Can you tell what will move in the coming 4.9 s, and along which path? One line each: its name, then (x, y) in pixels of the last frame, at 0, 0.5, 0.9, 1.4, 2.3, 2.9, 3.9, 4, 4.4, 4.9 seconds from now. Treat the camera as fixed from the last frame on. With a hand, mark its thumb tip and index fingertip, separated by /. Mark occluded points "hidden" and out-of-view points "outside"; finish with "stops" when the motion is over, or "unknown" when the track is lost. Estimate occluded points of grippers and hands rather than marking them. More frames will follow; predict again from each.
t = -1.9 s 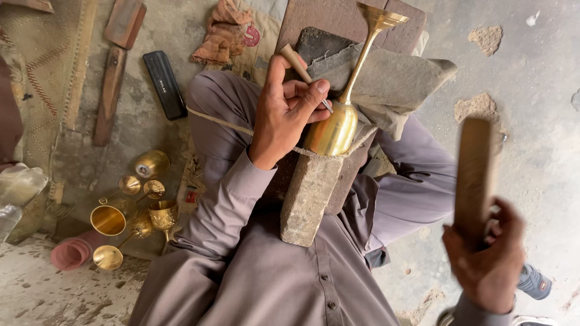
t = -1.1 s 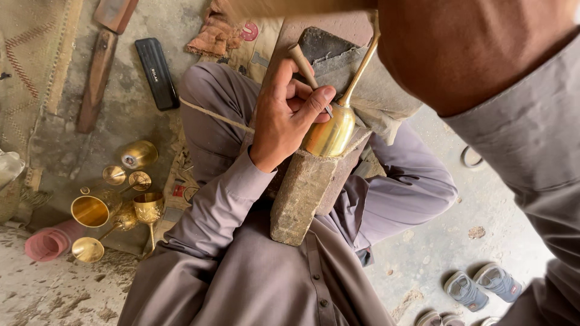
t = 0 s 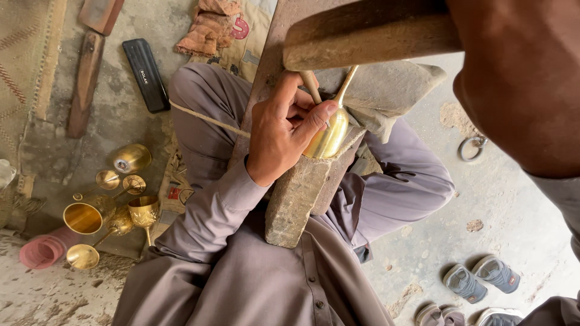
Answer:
wooden mallet stick: (390, 33) (417, 47) (423, 53) (448, 92) (426, 121) (449, 108) (464, 116) (455, 126) (454, 135) (469, 141)
small engraving chisel: (314, 92) (323, 98) (328, 97) (345, 111) hidden hidden (354, 126) (351, 128) (361, 134) (372, 133)
left hand: (331, 104)/(315, 93) (340, 110)/(323, 107) (344, 115)/(329, 104) (356, 127)/(348, 101) (342, 134)/(329, 125) (350, 135)/(337, 127) (360, 141)/(358, 116) (360, 140)/(346, 123) (364, 145)/(360, 124) (368, 148)/(375, 121)
right hand: (478, 32)/outside (503, 55)/outside (515, 81)/(495, 29) (524, 123)/(513, 83) (504, 136)/(504, 100) (522, 154)/(513, 114) (513, 175)/(521, 132) (514, 177)/(518, 135) (502, 174)/(509, 142) (506, 183)/(511, 151)

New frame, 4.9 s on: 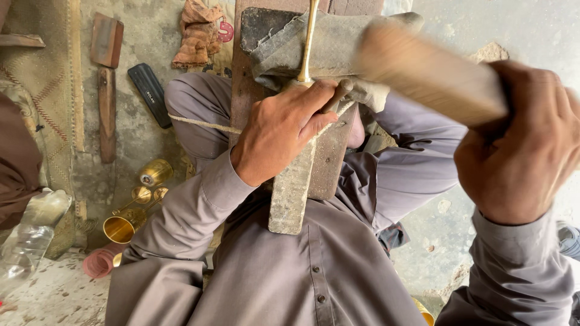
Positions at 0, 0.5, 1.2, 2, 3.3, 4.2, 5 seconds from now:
wooden mallet stick: (449, 83) (483, 92) (321, 76) (404, 106) (467, 91) (467, 84) (479, 42)
small engraving chisel: (335, 100) (341, 107) (274, 133) (257, 77) hidden (338, 74) (322, 71)
plain long-stemmed brass goblet: (304, 79) (304, 79) (300, 95) (304, 59) stops
left hand: (335, 117)/(335, 87) (337, 124)/(339, 92) (280, 146)/(273, 132) (274, 103)/(264, 80) (342, 94)/(348, 62) (332, 93)/(339, 64) (325, 98)/(329, 56)
right hand: (506, 122)/(497, 82) (474, 131)/(489, 101) (293, 109)/(335, 84) (360, 132)/(380, 121) (441, 137)/(465, 104) (445, 124)/(483, 90) (459, 99)/(461, 59)

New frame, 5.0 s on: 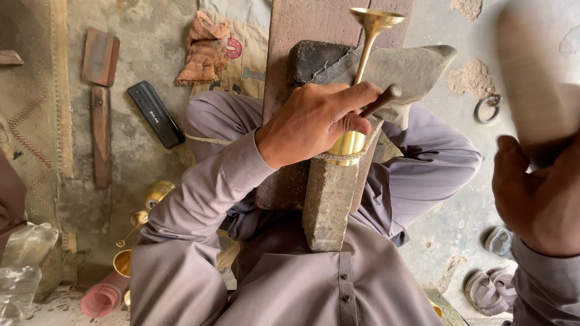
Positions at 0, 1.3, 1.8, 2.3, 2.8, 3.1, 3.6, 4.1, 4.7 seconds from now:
wooden mallet stick: (535, 95) (540, 123) (496, 150) (508, 138) (461, 106) (495, 70) (409, 77) (405, 142) (513, 74)
small engraving chisel: (376, 104) (366, 114) (385, 142) (370, 132) (350, 124) (339, 121) (322, 119) (333, 115) (347, 110)
left hand: (375, 128)/(388, 92) (364, 133)/(377, 104) (369, 137)/(386, 137) (363, 138)/(381, 126) (349, 136)/(359, 110) (346, 138)/(344, 112) (334, 139)/(327, 120) (304, 129)/(290, 101) (370, 120)/(343, 117)
right hand: (507, 137)/(522, 109) (540, 177)/(568, 143) (528, 153)/(559, 137) (516, 151)/(542, 132) (499, 138)/(501, 97) (503, 124)/(476, 77) (473, 107)/(459, 57) (479, 146)/(474, 100) (578, 120)/outside

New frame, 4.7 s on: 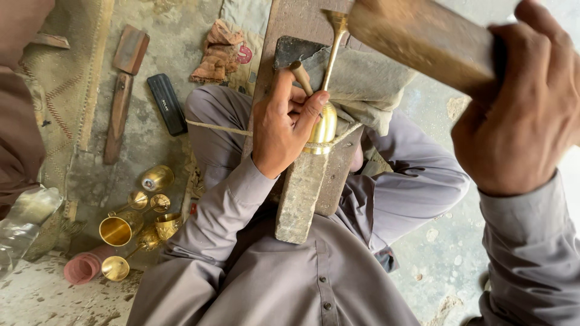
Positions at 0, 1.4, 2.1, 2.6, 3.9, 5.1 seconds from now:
wooden mallet stick: (444, 50) (382, 41) (451, 44) (432, 54) (362, 94) (382, 110)
small engraving chisel: (305, 84) (321, 95) (330, 97) (338, 99) (299, 140) hidden
plain long-stemmed brass goblet: (325, 103) (325, 103) (325, 103) (325, 103) (331, 96) (354, 126)
left hand: (325, 94)/(305, 92) (339, 104)/(319, 103) (348, 103)/(330, 97) (355, 108)/(341, 86) (306, 154)/(300, 136) (322, 128)/(308, 118)
right hand: (514, 95)/(508, 44) (492, 47)/(470, 32) (490, 75)/(493, 39) (496, 83)/(502, 55) (340, 126)/(350, 101) (433, 112)/(431, 85)

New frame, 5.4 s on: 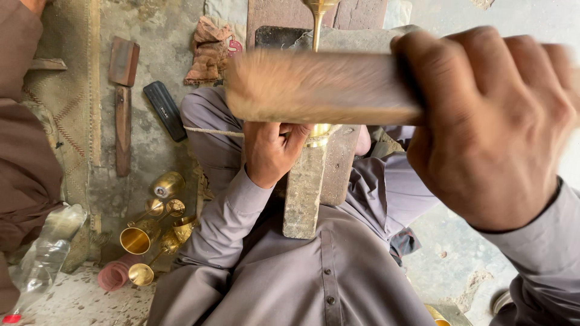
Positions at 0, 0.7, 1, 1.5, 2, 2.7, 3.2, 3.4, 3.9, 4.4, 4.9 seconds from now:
wooden mallet stick: (353, 88) (420, 80) (414, 64) (430, 54) (440, 59) (343, 102) (342, 83) (397, 107) (456, 118) (446, 110) (450, 105)
small engraving chisel: hidden (313, 112) (316, 114) (321, 110) (328, 115) (267, 107) (270, 92) (286, 68) (354, 82) (357, 85) (346, 86)
plain long-stemmed brass goblet: (319, 131) (319, 131) (319, 131) (319, 131) (319, 131) (302, 136) (297, 123) (292, 89) stops
left hand: (313, 118)/(300, 106) (327, 127)/(314, 111) (328, 133)/(317, 108) (333, 131)/(320, 101) (338, 134)/(325, 111) (278, 120)/(267, 112) (284, 108)/(276, 91) (305, 95)/(292, 67) (346, 108)/(348, 81) (347, 104)/(353, 82) (338, 98)/(344, 85)
right hand: (439, 99)/(431, 61) (451, 84)/(435, 49) (443, 97)/(430, 61) (448, 98)/(439, 75) (457, 107)/(451, 81) (321, 128)/(349, 109) (323, 124)/(335, 80) (365, 127)/(385, 106) (421, 152)/(451, 126) (451, 136)/(475, 98) (462, 130)/(484, 98)

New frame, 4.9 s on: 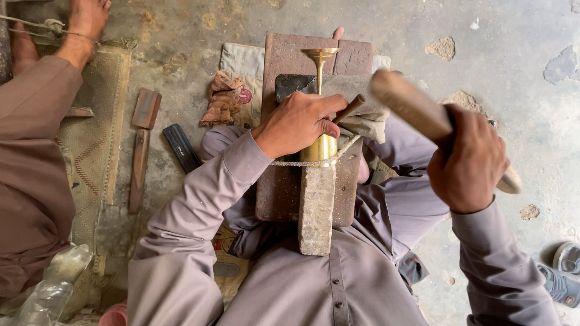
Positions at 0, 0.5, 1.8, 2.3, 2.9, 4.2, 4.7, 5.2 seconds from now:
wooden mallet stick: (430, 122) (422, 97) (446, 127) (415, 119) (376, 87) (402, 101) (468, 73) (461, 77)
small engraving chisel: (346, 110) (330, 110) (337, 134) (322, 128) (298, 121) (302, 116) (344, 110) (363, 106)
left hand: (340, 120)/(345, 109) (336, 132)/(326, 113) (333, 144)/(346, 118) (322, 137)/(328, 119) (311, 136)/(302, 122) (317, 123)/(309, 107) (354, 127)/(342, 102) (365, 128)/(361, 101)
right hand: (444, 142)/(456, 114) (439, 109)/(439, 85) (445, 146)/(448, 118) (429, 120)/(442, 100) (395, 83)/(382, 70) (407, 126)/(426, 113) (448, 123)/(467, 91) (449, 124)/(460, 95)

